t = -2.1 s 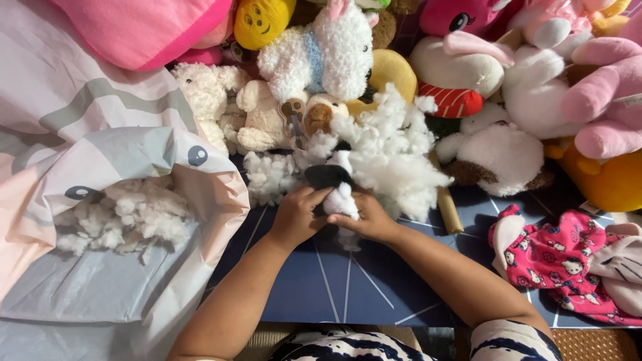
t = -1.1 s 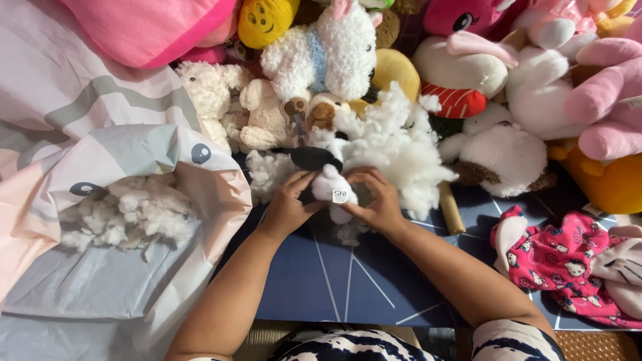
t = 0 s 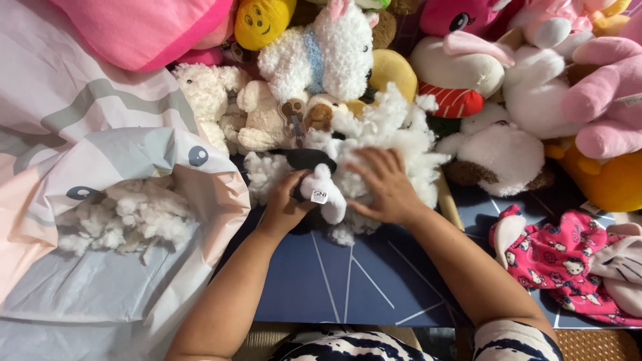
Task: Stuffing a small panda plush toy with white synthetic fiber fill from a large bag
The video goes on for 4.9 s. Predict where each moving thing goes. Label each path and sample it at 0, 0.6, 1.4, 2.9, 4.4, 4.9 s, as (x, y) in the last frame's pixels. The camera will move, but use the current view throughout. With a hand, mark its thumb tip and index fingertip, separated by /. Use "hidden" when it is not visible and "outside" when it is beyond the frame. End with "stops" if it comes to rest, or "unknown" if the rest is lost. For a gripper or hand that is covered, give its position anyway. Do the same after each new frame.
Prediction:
small black and white panda plush: (319, 186) (316, 186) (302, 180) (322, 192) (335, 193) (329, 181)
left hand: (325, 199)/(314, 172) (313, 195)/(309, 175) (297, 182)/(294, 166) (335, 215)/(320, 201) (338, 209)/(335, 190) (331, 202)/(322, 173)
right hand: (340, 202)/(341, 162) (364, 189)/(351, 167) (423, 154)/(416, 142) (342, 193)/(334, 189) (341, 221)/(329, 220) (337, 193)/(340, 184)

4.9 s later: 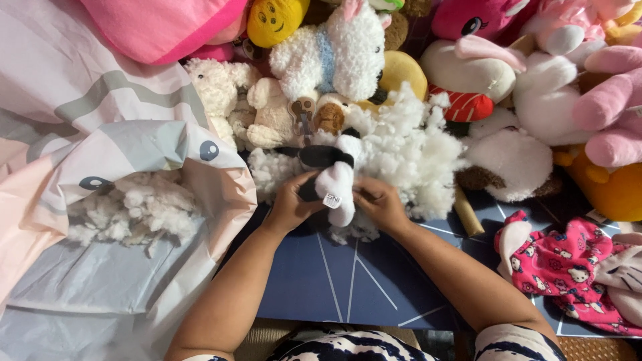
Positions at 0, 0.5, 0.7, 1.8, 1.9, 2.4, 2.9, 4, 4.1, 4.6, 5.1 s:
small black and white panda plush: (335, 180) (343, 192) (339, 172) (339, 180) (336, 181) (339, 189) (342, 184) (337, 190) (341, 196) (339, 189) (344, 198)
left hand: (337, 202)/(329, 173) (346, 211)/(341, 197) (339, 202)/(318, 164) (336, 199)/(326, 167) (335, 198)/(326, 166) (341, 206)/(337, 170) (336, 201)/(326, 178) (338, 201)/(335, 180) (342, 207)/(341, 187) (341, 198)/(338, 176) (346, 208)/(345, 190)
right hand: (343, 193)/(345, 184) (337, 227)/(330, 221) (355, 193)/(352, 174) (348, 191)/(348, 184) (353, 196)/(341, 194) (356, 199)/(345, 200) (348, 199)/(350, 187) (348, 203)/(337, 213) (354, 203)/(340, 213) (340, 204)/(342, 198) (345, 223)/(335, 219)

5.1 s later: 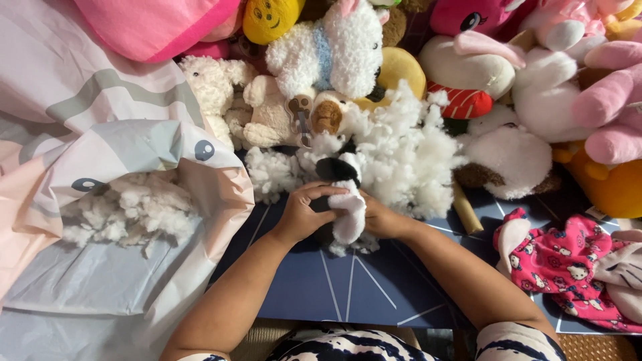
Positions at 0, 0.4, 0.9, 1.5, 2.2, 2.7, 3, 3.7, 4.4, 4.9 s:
small black and white panda plush: (343, 198) (339, 188) (343, 197) (337, 190) (342, 193) (346, 200) (340, 186) (335, 181) (344, 187) (326, 177)
clump of white fiber fill: hidden hidden hidden hidden hidden hidden hidden hidden (396, 172) (401, 148)
left hand: (345, 208)/(344, 189) (343, 196)/(331, 173) (349, 212)/(343, 187) (340, 202)/(333, 176) (341, 206)/(332, 175) (348, 213)/(348, 195) (338, 198)/(329, 172) (330, 185)/(319, 163) (336, 204)/(321, 164) (297, 170)/(294, 157)
right hand: (345, 222)/(335, 218) (338, 202)/(342, 199) (340, 213)/(334, 209) (341, 208)/(333, 204) (343, 204)/(342, 192) (341, 217)/(336, 207) (344, 206)/(342, 190) (345, 205)/(338, 188) (382, 182)/(369, 173) (427, 151)/(413, 134)

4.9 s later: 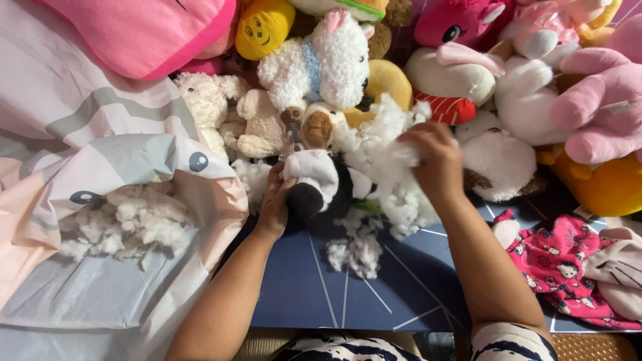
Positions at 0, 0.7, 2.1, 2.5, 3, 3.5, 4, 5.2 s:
small black and white panda plush: (319, 183) (318, 198) (325, 205) (329, 207) (319, 206) (324, 209) (321, 207) (315, 198)
clump of white fiber fill: (389, 152) (362, 176) (345, 199) (343, 206) (342, 199) (344, 204) stops
left hand: (290, 177)/(287, 165) (330, 209)/(321, 184) (335, 214)/(332, 211) (355, 230)/(353, 221) (338, 212)/(332, 206) (350, 221)/(344, 217) (336, 217)/(321, 198) (326, 204)/(291, 181)
right hand: (414, 155)/(399, 138) (377, 194)/(358, 144) (343, 212)/(338, 204) (357, 220)/(343, 201) (346, 202)/(340, 193) (345, 210)/(333, 198) (336, 217)/(326, 212) (338, 211)/(337, 188)

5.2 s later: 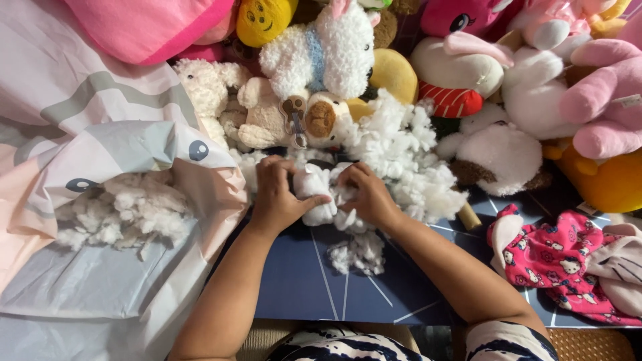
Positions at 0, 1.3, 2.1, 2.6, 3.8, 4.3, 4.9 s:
small black and white panda plush: (317, 194) (330, 181) (328, 179) (326, 179) (329, 189) (328, 182) (332, 193)
clump of white fiber fill: (345, 201) (354, 204) (353, 201) (354, 182) hidden hidden hidden
left hand: (329, 200)/(293, 175) (323, 209)/(324, 187) (326, 203)/(318, 184) (327, 203)/(317, 186) (338, 220)/(324, 187) (332, 213)/(317, 185) (343, 227)/(331, 190)
right hand: (340, 206)/(339, 183) (347, 198)/(333, 185) (344, 199)/(339, 196) (358, 187)/(360, 171) (348, 205)/(331, 211) (351, 189)/(351, 178) (344, 205)/(338, 211)

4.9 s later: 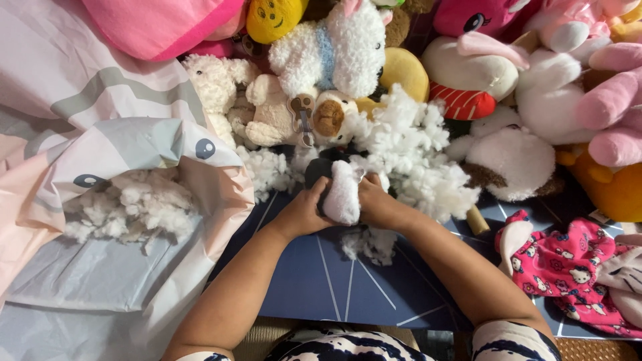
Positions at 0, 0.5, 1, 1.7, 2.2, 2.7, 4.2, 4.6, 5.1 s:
small black and white panda plush: (339, 191) (329, 179) (338, 190) (334, 186) (345, 169) (342, 172) (340, 174) (338, 179) (332, 186)
left hand: (349, 225)/(338, 188) (338, 207)/(322, 176) (343, 222)/(335, 186) (342, 219)/(327, 185) (335, 198)/(319, 174) (337, 194)/(331, 174) (336, 200)/(322, 180) (345, 211)/(324, 189) (320, 171)/(307, 154)
right hand: (350, 204)/(344, 209) (359, 203)/(345, 197) (339, 232)/(351, 221) (330, 232)/(352, 212) (342, 183)/(351, 187) (346, 193)/(342, 203) (340, 198)/(343, 190) (337, 207)/(337, 213) (364, 171)/(371, 157)

